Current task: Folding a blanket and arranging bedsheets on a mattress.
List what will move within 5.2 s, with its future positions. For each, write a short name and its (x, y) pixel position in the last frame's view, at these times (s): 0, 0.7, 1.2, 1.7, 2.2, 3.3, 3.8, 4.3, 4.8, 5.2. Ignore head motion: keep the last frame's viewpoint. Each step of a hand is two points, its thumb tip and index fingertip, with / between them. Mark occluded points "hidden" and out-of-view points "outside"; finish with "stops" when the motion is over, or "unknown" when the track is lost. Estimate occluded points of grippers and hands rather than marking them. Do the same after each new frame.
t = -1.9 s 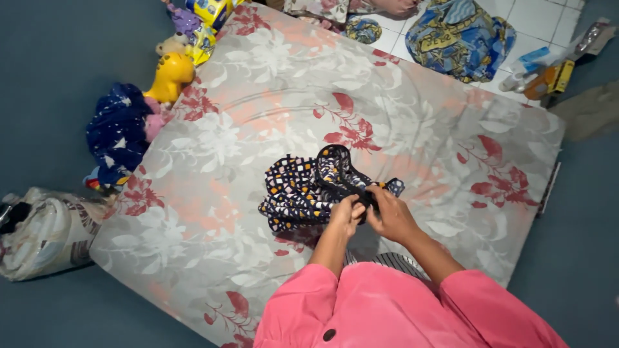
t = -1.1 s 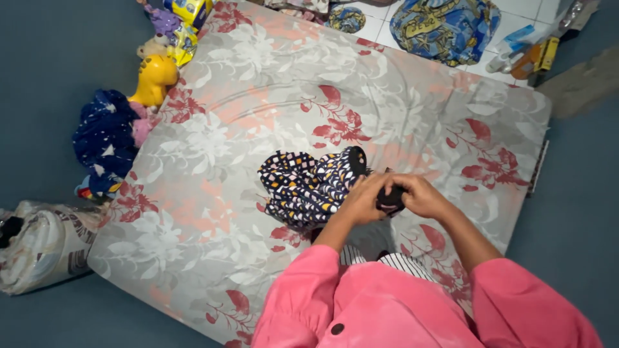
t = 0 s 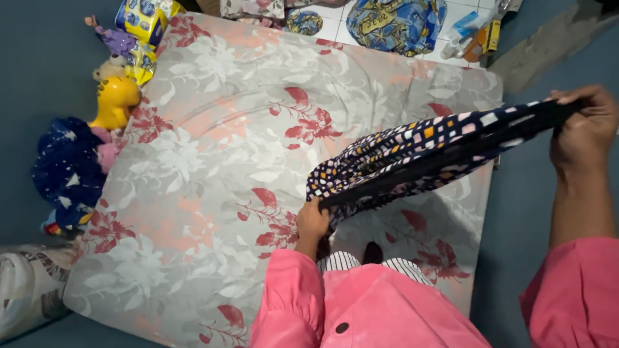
navy diamond-patterned blanket: (416, 159) (361, 195) (372, 181) (376, 178) (372, 178) (352, 181) (330, 96) (341, 0) (330, 160) (328, 166)
left hand: (325, 209)/(320, 198) (348, 170)/(355, 159) (322, 182)/(320, 171) (305, 162)/(310, 156) (296, 156)/(294, 150) (196, 172)/(198, 162) (173, 46)/(170, 26) (65, 60)/(48, 32) (232, 203)/(231, 199) (249, 218)/(249, 212)
right hand: (552, 106)/(565, 108) (377, 186)/(380, 139) (418, 156)/(410, 142) (436, 151)/(431, 143) (428, 161)/(421, 146) (507, 166)/(508, 151) outside outside (444, 198)/(442, 186) (426, 209)/(422, 198)

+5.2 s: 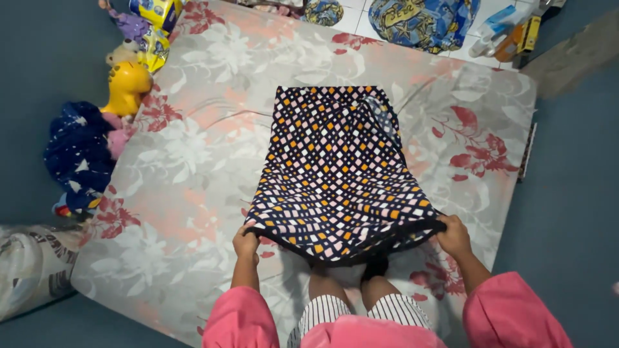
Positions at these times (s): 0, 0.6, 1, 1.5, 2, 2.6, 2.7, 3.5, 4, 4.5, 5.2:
navy diamond-patterned blanket: (337, 176) (336, 153) (332, 152) (323, 151) (320, 172) (294, 198) (291, 202) (194, 221) (179, 217) (149, 225) (186, 236)
left hand: (255, 224)/(255, 218) (369, 214)/(360, 201) (349, 227)/(344, 213) (333, 246)/(333, 230) (295, 257)/(292, 223) (263, 215)/(259, 203) (251, 211)/(243, 197) (76, 235)/(57, 216) (44, 250)/(27, 235) (35, 252)/(17, 235) (64, 266)/(46, 249)
right hand: (439, 228)/(436, 215) (368, 216)/(370, 198) (366, 180)/(364, 191) (344, 185)/(339, 186) (330, 198)/(327, 192) (329, 199)/(325, 198) (336, 205)/(331, 201) (338, 184)/(336, 174) (381, 107)/(376, 107) (306, 170)/(296, 179) (287, 168)/(290, 144)

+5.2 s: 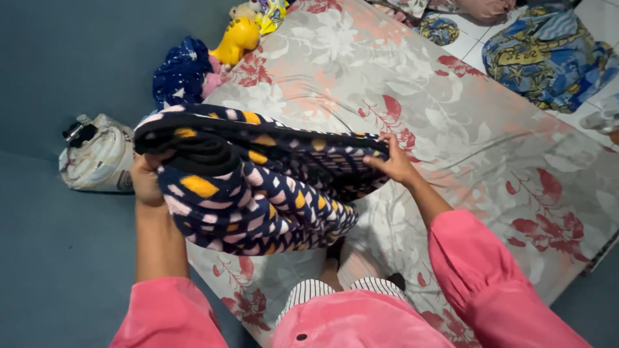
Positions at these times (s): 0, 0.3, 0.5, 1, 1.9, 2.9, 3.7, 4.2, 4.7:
navy diamond-patterned blanket: (261, 176) (250, 167) (247, 165) (313, 178) (353, 211) (441, 175) (442, 213) (419, 162) (465, 86)
left hand: (170, 152)/(164, 132) (144, 141)/(138, 121) (141, 137)/(140, 115) (272, 152)/(279, 133) (381, 198)/(371, 147) (366, 203)/(361, 191) (283, 201)/(279, 195) (312, 92)/(325, 97) (281, 74)/(277, 50)
right hand: (367, 159)/(379, 139) (422, 167)/(427, 163) (428, 169)/(425, 164) (393, 165)/(400, 155) (383, 203)/(380, 196) (559, 130)/(569, 116) outside outside outside

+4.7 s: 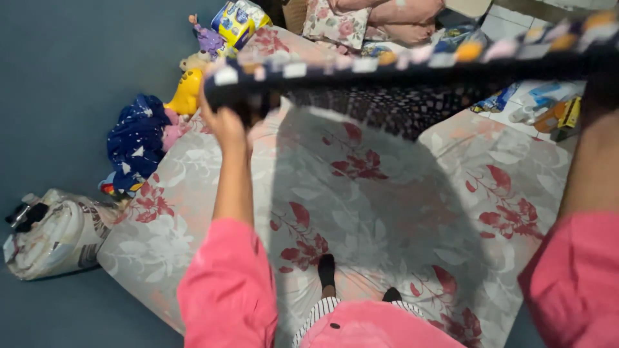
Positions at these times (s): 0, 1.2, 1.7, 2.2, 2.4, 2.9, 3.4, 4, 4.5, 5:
navy diamond-patterned blanket: (406, 82) (368, 149) (371, 98) (361, 106) (355, 109) (364, 113) (380, 112) (431, 95) (428, 92) (423, 92)
left hand: (224, 100)/(214, 77) (284, 192)/(287, 183) (302, 54)/(283, 26) (287, 158)/(269, 161) (286, 157)/(286, 159) (272, 154)/(279, 158) (309, 115)/(305, 111) (419, 136)/(416, 108) (385, 150)/(394, 121) (364, 142)/(367, 119)
right hand: outside/(607, 73) (474, 221)/(476, 218) (490, 73)/(526, 60) (445, 149)/(460, 151) (436, 146)/(445, 151) (420, 159)/(430, 143) (408, 179)/(405, 155) (411, 170)/(419, 156) (455, 140)/(456, 127) (409, 165)/(415, 139)

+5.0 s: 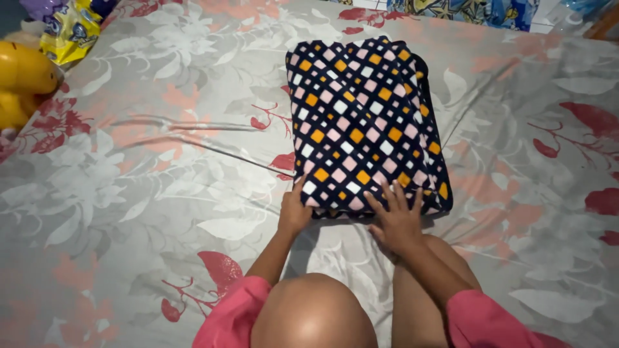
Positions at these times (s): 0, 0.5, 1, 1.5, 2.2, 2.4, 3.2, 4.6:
navy diamond-patterned blanket: (366, 128) (362, 142) (377, 212) (395, 193) (405, 201) (408, 209) outside outside
left hand: (307, 205)/(304, 173) (315, 213)/(312, 195) (375, 203)/(372, 198) (317, 198)/(300, 175) (346, 201)/(314, 187) (347, 206)/(333, 191) (577, 228)/(549, 188) (513, 131)/(516, 149)
right hand: (373, 226)/(370, 190) (400, 206)/(389, 187) (413, 262)/(396, 246) (404, 168)/(402, 143) (467, 192)/(484, 180) (480, 207)/(467, 215) outside (554, 130)/(550, 126)

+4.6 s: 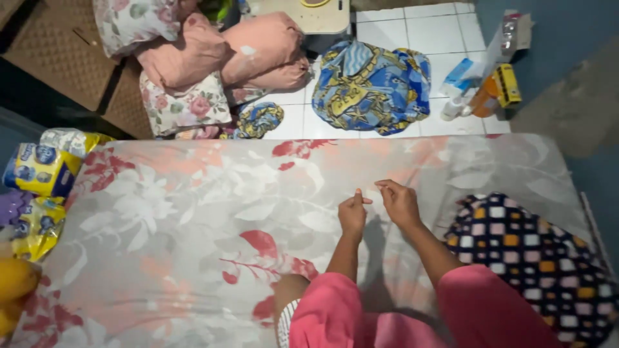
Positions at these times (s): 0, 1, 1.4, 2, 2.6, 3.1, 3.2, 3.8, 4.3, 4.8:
white rose-print pillow: (137, 19) (137, 19) (137, 19) (144, 13) (136, 48) (160, 109) (150, 136) (147, 277) (179, 288) (176, 285)
left hand: (359, 190)/(369, 201) (183, 195)/(188, 190) (184, 162)/(191, 158) (177, 179)/(183, 175) (125, 144)/(147, 132) (117, 170)/(123, 164) (105, 203)/(110, 199) outside outside (207, 323)/(187, 338)
right hand: (380, 186)/(378, 183) (203, 165)/(205, 167) (205, 123)/(206, 126) (152, 72)/(163, 90) (148, 95)/(141, 96) (189, 65)/(179, 77) (188, 93)/(179, 97) (180, 212)/(169, 221) (209, 260)/(204, 245) (189, 292)/(174, 280)

